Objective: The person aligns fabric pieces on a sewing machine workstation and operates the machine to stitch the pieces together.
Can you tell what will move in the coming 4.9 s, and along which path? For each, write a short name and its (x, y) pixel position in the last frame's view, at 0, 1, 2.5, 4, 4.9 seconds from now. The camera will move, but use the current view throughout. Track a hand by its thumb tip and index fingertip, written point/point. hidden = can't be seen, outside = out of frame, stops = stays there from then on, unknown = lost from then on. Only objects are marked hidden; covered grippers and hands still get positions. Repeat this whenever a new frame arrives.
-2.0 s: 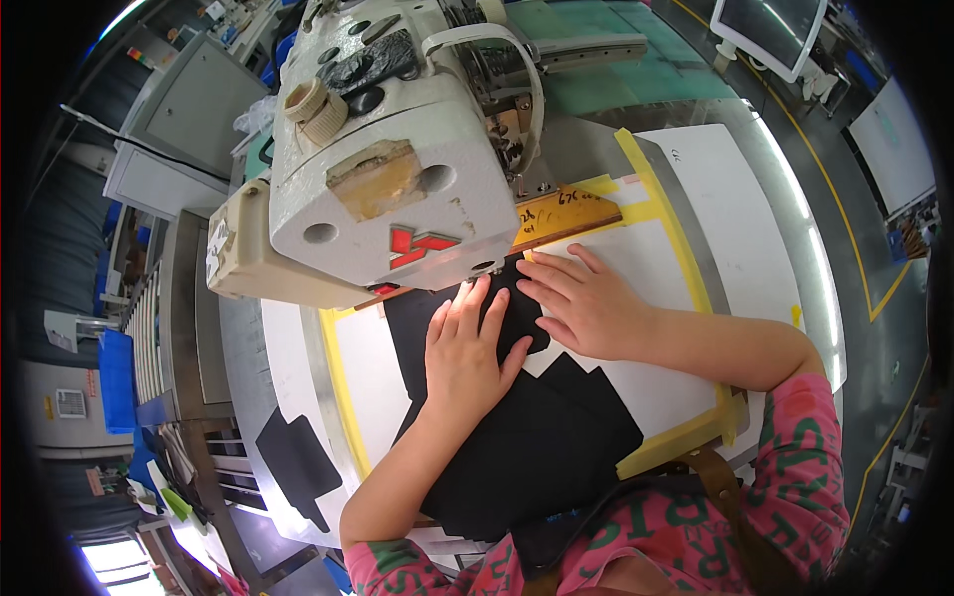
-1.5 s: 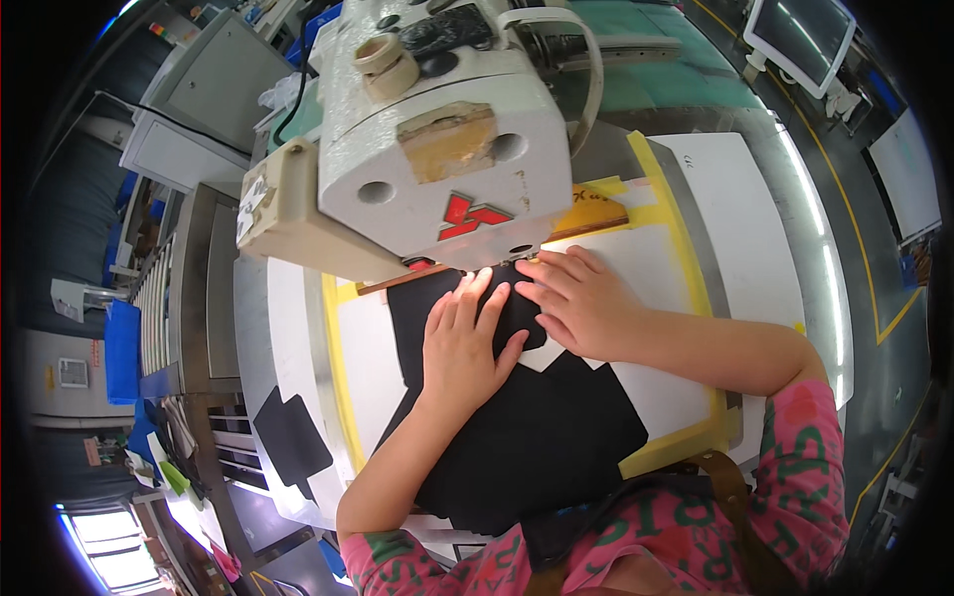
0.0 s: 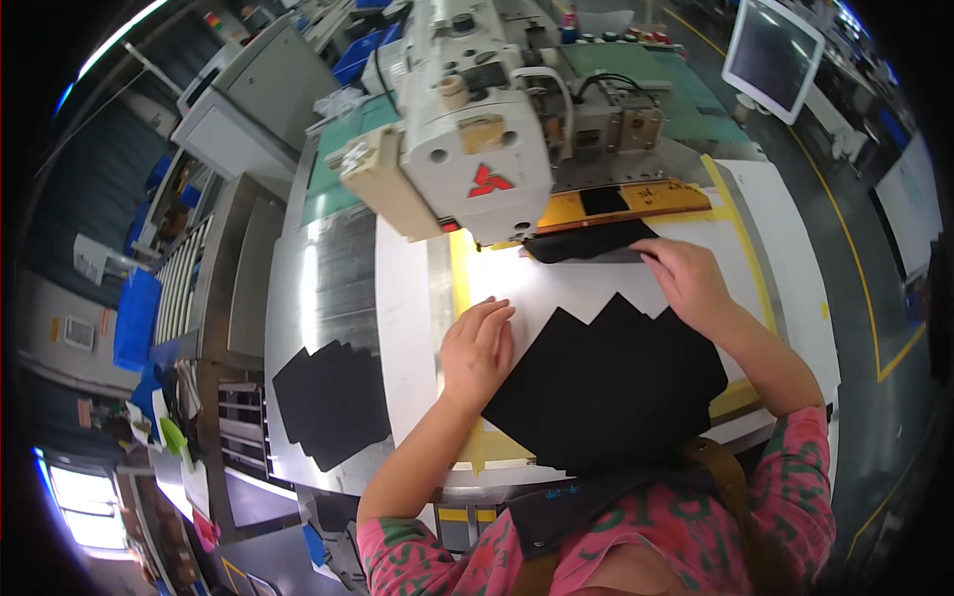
black fabric piece: (589, 241) (804, 431) hidden hidden hidden
small black fabric piece: (334, 402) hidden (457, 296) (603, 230) (592, 233)
left hand: (501, 323)/(508, 310) (491, 325)/(499, 317) (443, 318)/(445, 314) (593, 300)/(581, 245) (582, 309)/(570, 257)
right hand: (654, 259)/(643, 240) (842, 391)/(839, 383) (522, 308)/(512, 304) (612, 289)/(614, 242) (619, 295)/(623, 247)

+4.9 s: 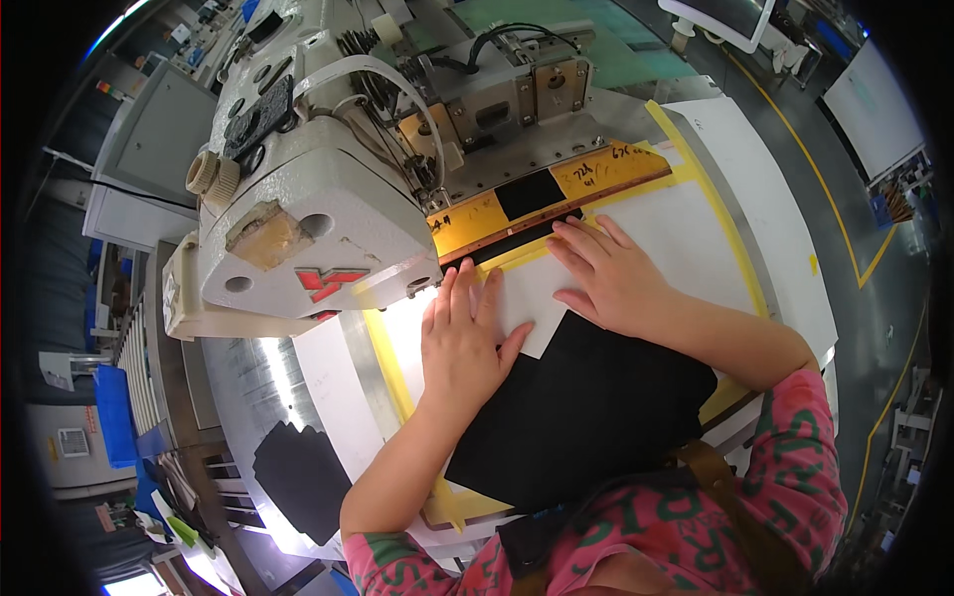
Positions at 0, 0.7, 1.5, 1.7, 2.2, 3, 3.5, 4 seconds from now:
black fabric piece: hidden (581, 397) (584, 401) (575, 377) (534, 298) (540, 288) (541, 289) (529, 293)
left hand: (522, 324)/(493, 270) (562, 418)/(540, 388) (523, 369)/(529, 357) (516, 339)/(521, 324) (506, 329)/(492, 295) (505, 328)/(481, 280) stops
right hand: (561, 297)/(556, 241) (606, 414)/(592, 378) (625, 343)/(618, 288) (561, 309)/(547, 296) (546, 248)/(551, 237) (553, 226)/(551, 208) (548, 221)/(550, 205) (530, 290)/(510, 258)

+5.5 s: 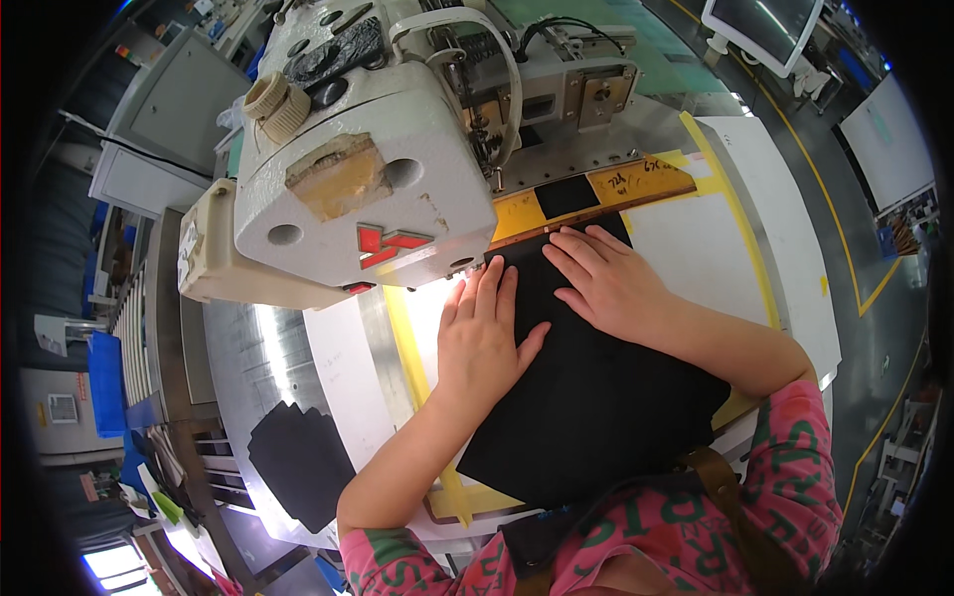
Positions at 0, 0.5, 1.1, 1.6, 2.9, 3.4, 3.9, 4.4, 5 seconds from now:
black fabric piece: (552, 295) (546, 293) (543, 294) (526, 303) (515, 319) (507, 329) (478, 352) (473, 364) (574, 279)
left hand: (540, 325)/(509, 268) (532, 325)/(507, 269) (528, 325)/(504, 272) (517, 327)/(490, 275) (588, 334)/(571, 273) (580, 339)/(567, 280) (551, 364)/(532, 302) outside unknown

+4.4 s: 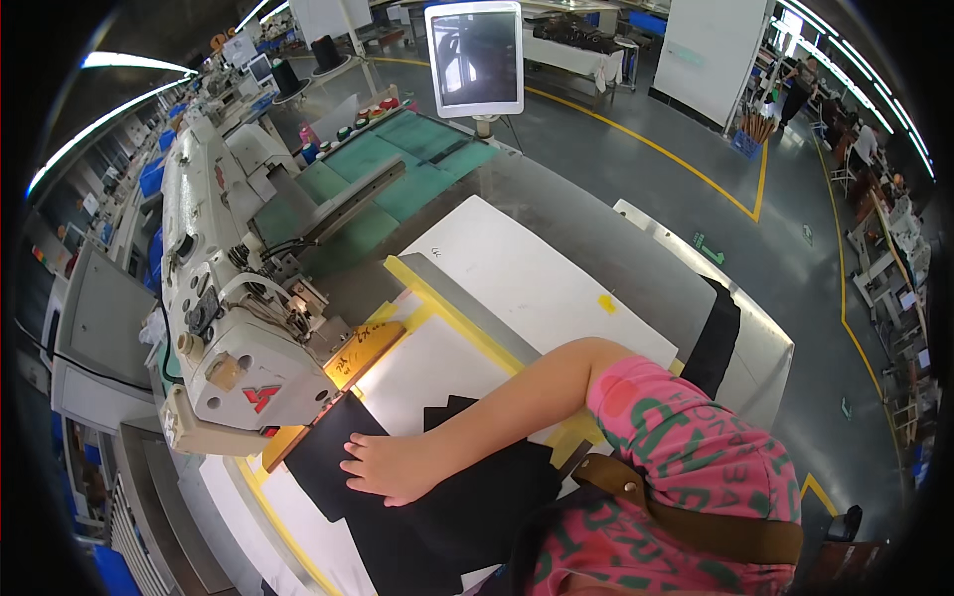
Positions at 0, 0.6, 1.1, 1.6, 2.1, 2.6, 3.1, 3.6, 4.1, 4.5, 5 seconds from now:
black fabric piece: (340, 454) (376, 386) (404, 330) (715, 202) (694, 327) hidden hidden hidden hidden hidden hidden
small black fabric piece: hidden hidden hidden hidden hidden (298, 592) (300, 585) (334, 496) (385, 363) (386, 353) (384, 347)
left hand: (283, 577)/(281, 526) (283, 580)/(321, 518) (405, 442)/(407, 433) (411, 445)/(413, 437) (430, 448)/(430, 442) (349, 514)/(327, 513) (311, 566)/(315, 576) (341, 477)/(337, 473) (383, 461)/(374, 447) (429, 402)/(394, 366) (417, 404)/(381, 369)
right hand: (376, 497)/(355, 479) (396, 412)/(386, 401) (442, 323)/(431, 307) (734, 203)/(732, 186) (693, 253)/(690, 248) (442, 419)/(436, 421) (432, 437)/(425, 438) (387, 461)/(373, 463) (433, 331)/(419, 329) (438, 334)/(426, 325) (434, 366)/(412, 342)

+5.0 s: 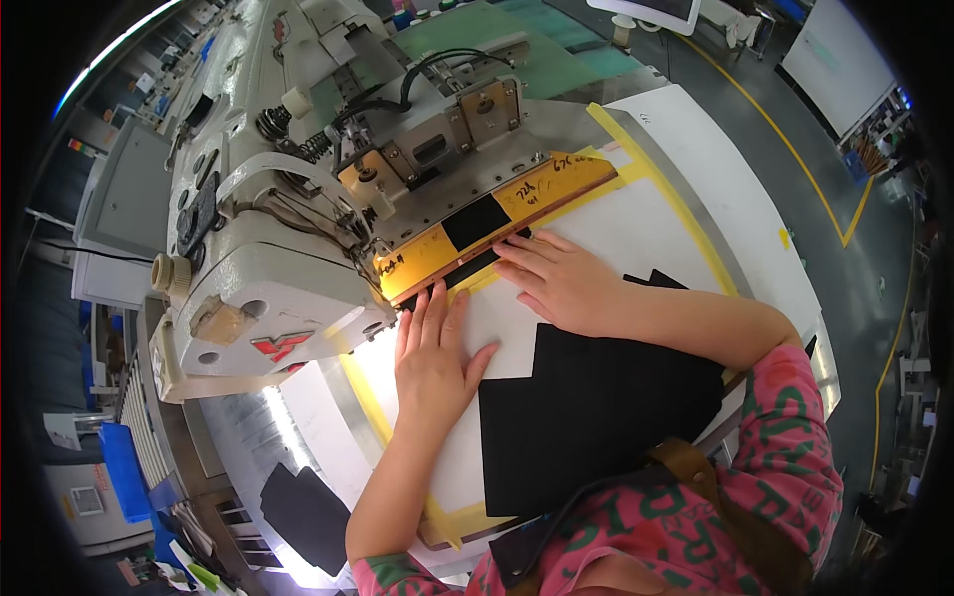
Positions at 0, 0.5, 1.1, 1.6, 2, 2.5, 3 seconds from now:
left hand: (490, 343)/(457, 291) (482, 349)/(450, 301) (489, 347)/(456, 300) (480, 345)/(450, 301) (468, 332)/(452, 307) (491, 349)/(484, 330) (550, 424)/(532, 374)
right hand: (522, 299)/(503, 264) (520, 303)/(505, 265) (529, 295)/(518, 256) (521, 295)/(514, 258) (612, 366)/(587, 339) (590, 401)/(561, 383) (630, 324)/(606, 283)

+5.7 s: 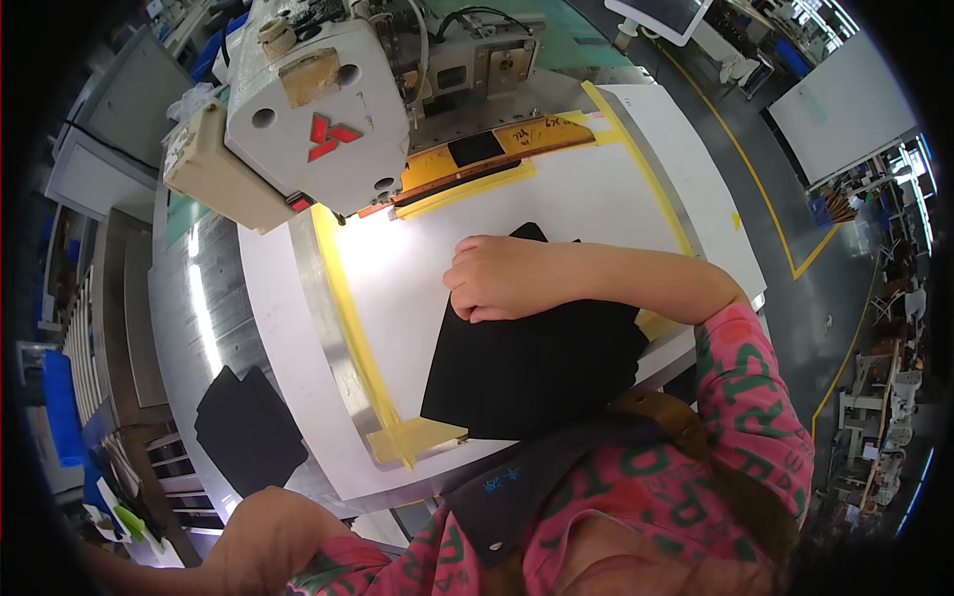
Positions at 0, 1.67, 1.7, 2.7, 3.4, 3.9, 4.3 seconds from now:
black fabric piece: (522, 310) (484, 234) (482, 234) (484, 230) (472, 236) (476, 226) (470, 237)
right hand: (475, 321)/(461, 311) (475, 199)/(483, 187) (475, 197)/(483, 185) (490, 180)/(499, 162) (487, 242)/(469, 204) (509, 224)/(500, 188) (471, 248)/(453, 208)

